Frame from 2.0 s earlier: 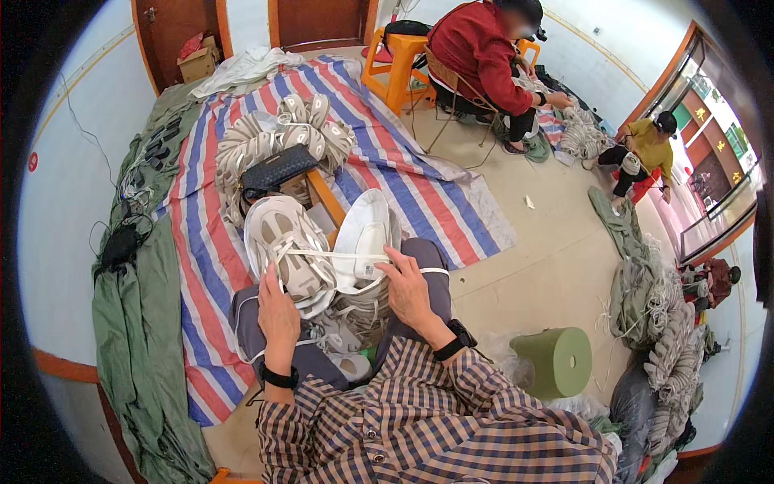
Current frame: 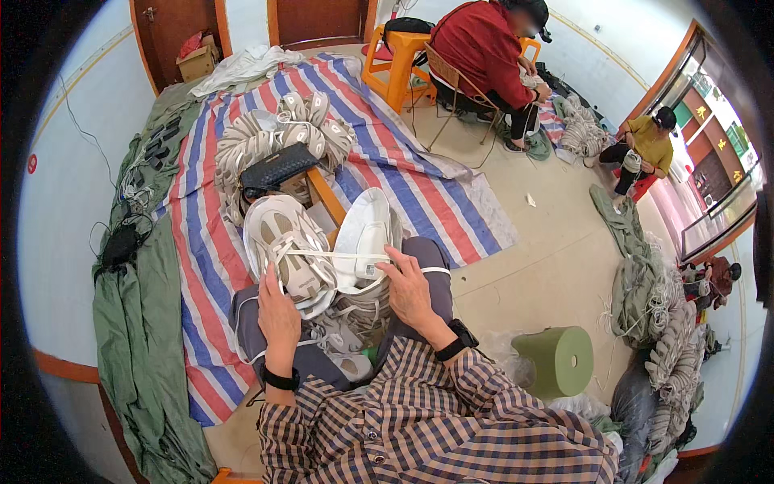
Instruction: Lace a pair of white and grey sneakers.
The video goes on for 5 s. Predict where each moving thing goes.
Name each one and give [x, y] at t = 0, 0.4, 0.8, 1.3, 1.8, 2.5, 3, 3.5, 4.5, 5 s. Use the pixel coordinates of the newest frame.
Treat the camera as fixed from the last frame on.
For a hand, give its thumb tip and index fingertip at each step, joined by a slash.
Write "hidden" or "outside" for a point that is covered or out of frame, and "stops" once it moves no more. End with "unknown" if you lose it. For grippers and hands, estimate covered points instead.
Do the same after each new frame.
white shoelace: [302, 253] [302, 252] [299, 255] [292, 247] [287, 251] [319, 241] [321, 243] [298, 249] [283, 252] [280, 255]
right hand: [394, 281]/[382, 265] [394, 281]/[383, 264] [396, 280]/[381, 265] [404, 266]/[391, 249] [485, 200]/[470, 188] [578, 172]/[573, 163] [612, 184]/[608, 179] [587, 137]/[577, 129] [312, 238]/[315, 236] [313, 234]/[312, 234]

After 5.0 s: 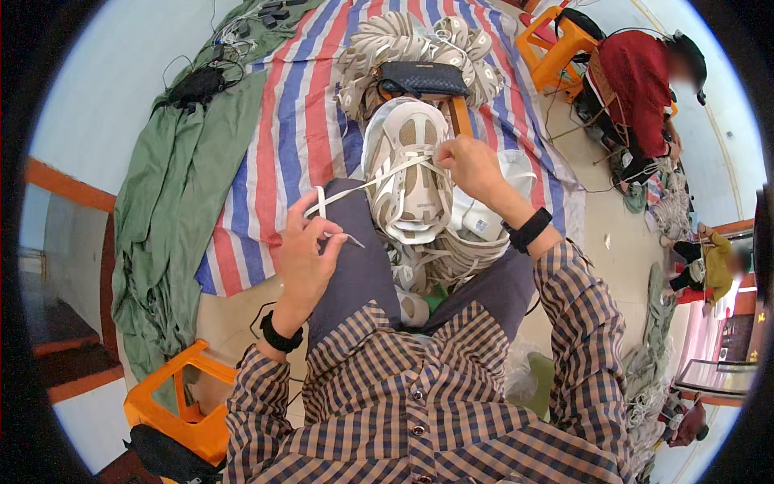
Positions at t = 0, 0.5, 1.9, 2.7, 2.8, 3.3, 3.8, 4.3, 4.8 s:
white shoelace: [409, 163] [413, 162] [418, 160] [417, 159] [418, 159] [419, 159] [417, 160] [421, 160] [425, 162]
left hand: [340, 235]/[336, 232] [351, 217]/[358, 212] [371, 151]/[373, 154] [378, 157]/[382, 154] [379, 156]/[383, 153] [388, 158]/[392, 151] [387, 158]/[388, 155] [395, 160]/[394, 156] [403, 179]/[392, 157]
right hand: [447, 161]/[444, 160] [453, 178]/[455, 168] [510, 240]/[504, 228] [511, 239]/[504, 228] [511, 239]/[504, 228] [510, 240]/[504, 228] [511, 239]/[504, 228] [511, 239]/[505, 228] [479, 190]/[474, 170]

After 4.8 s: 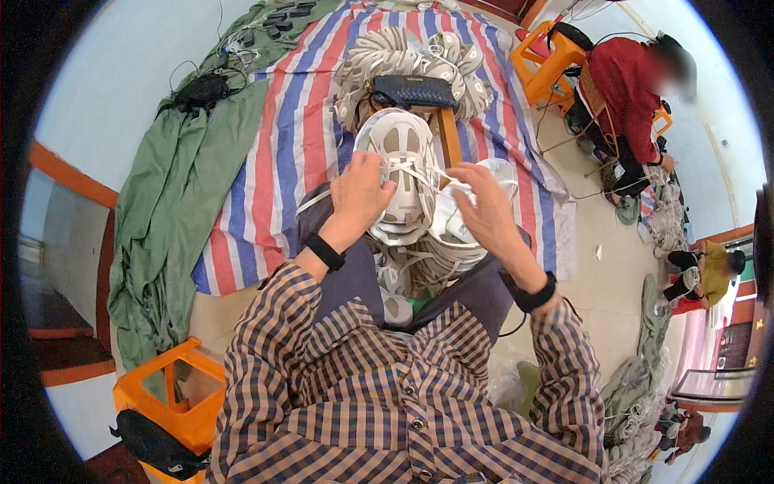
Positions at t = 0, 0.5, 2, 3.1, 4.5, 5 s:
white shoelace: [409, 168] [408, 164] [403, 176] [409, 174] [400, 189] [408, 179]
left hand: [389, 184]/[379, 164] [380, 174]/[378, 158] [378, 180]/[380, 176] [411, 196]/[403, 175] [330, 304]/[332, 311] [382, 177]/[380, 169]
right hand: [459, 193]/[454, 174] [426, 184]/[433, 166] [425, 188]/[419, 174] [424, 189]/[422, 172] [587, 277]/[578, 269] [591, 286]/[582, 281]

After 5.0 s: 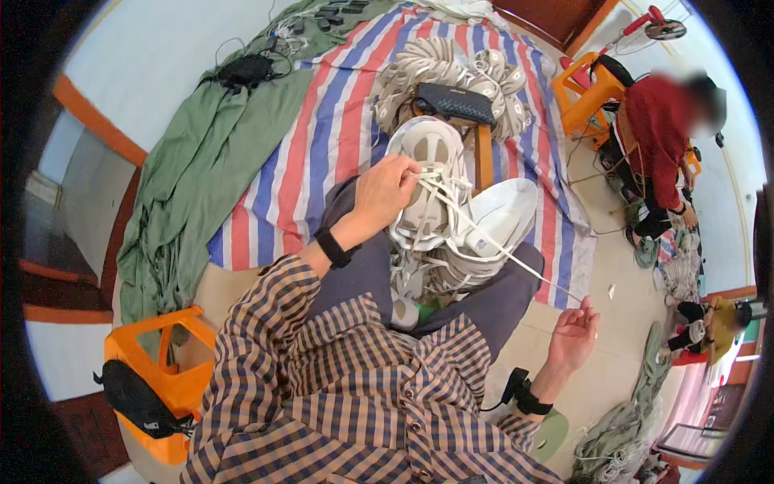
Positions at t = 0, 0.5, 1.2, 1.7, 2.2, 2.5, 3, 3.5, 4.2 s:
left hand: [413, 180]/[412, 171] [428, 173]/[428, 164] [416, 195]/[414, 184] [432, 235]/[426, 225] [433, 244]/[430, 233] [442, 249]/[439, 241] [357, 233]/[366, 246] [294, 229]/[300, 221] [397, 204]/[395, 188]
right hand: [600, 319]/[592, 312] [605, 325]/[600, 319] [596, 339]/[587, 334] [482, 223]/[478, 218] [474, 212]/[468, 208] [458, 219]/[461, 214] [479, 196]/[480, 199] [478, 193]/[479, 193] [466, 205]/[463, 189]

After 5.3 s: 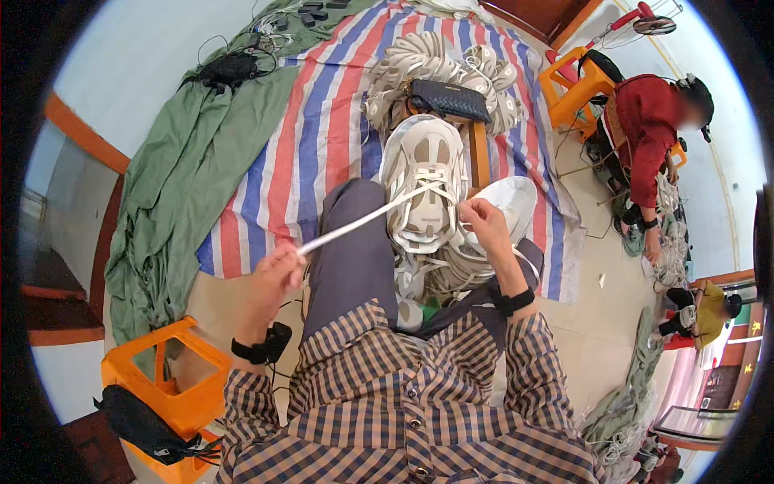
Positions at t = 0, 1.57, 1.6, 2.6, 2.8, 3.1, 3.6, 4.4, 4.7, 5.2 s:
left hand: [291, 252]/[300, 258] [288, 266]/[296, 271] [286, 265]/[294, 269] [403, 225]/[408, 193] [408, 226]/[420, 195] [407, 226]/[417, 192] [400, 223]/[396, 187] [245, 291]/[247, 285] [240, 318]/[242, 311] [249, 337]/[249, 337]
right hand: [461, 206]/[461, 209] [447, 198]/[453, 186] [447, 198]/[453, 186] [440, 221]/[433, 209] [465, 209]/[455, 194] [471, 223]/[465, 213] [487, 223]/[482, 220] [567, 309]/[567, 301] [558, 333]/[557, 327] [554, 345]/[553, 340]

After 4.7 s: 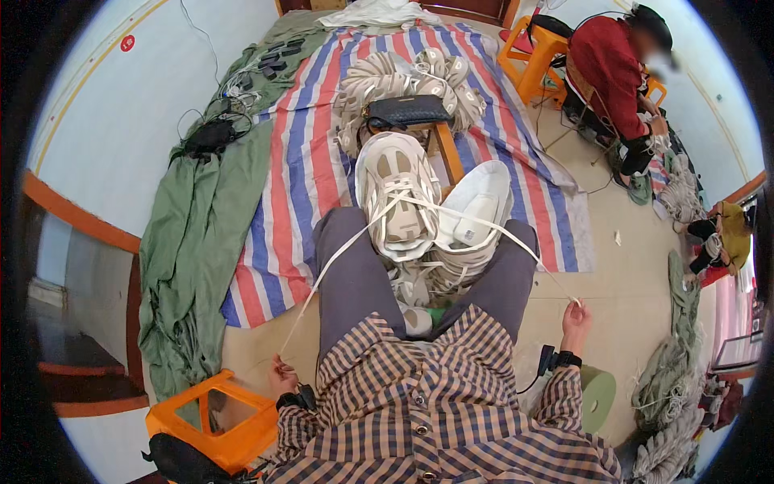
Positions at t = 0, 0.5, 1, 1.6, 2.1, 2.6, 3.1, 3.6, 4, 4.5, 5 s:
white shoelace: [402, 196] [406, 197] [401, 198] [406, 199] [405, 200] [405, 199] [404, 198] [400, 195] [406, 195] [403, 193] [428, 190]
left hand: [274, 360]/[274, 354] [287, 377]/[288, 377] [280, 308]/[285, 304] [368, 264]/[368, 264] [370, 266]/[370, 265] [370, 266]/[370, 265] [371, 265]/[370, 264] [362, 224]/[363, 226] [371, 200]/[369, 202] [374, 199]/[372, 198] [408, 214]/[395, 197]
right hand: [585, 305]/[582, 298] [585, 317]/[584, 313] [564, 221]/[555, 208] [433, 190]/[434, 205] [433, 184]/[434, 200] [430, 188]/[434, 204] [420, 191]/[428, 199] [473, 232]/[470, 219] [521, 271]/[518, 259] [508, 269]/[505, 260] [516, 264]/[518, 254]

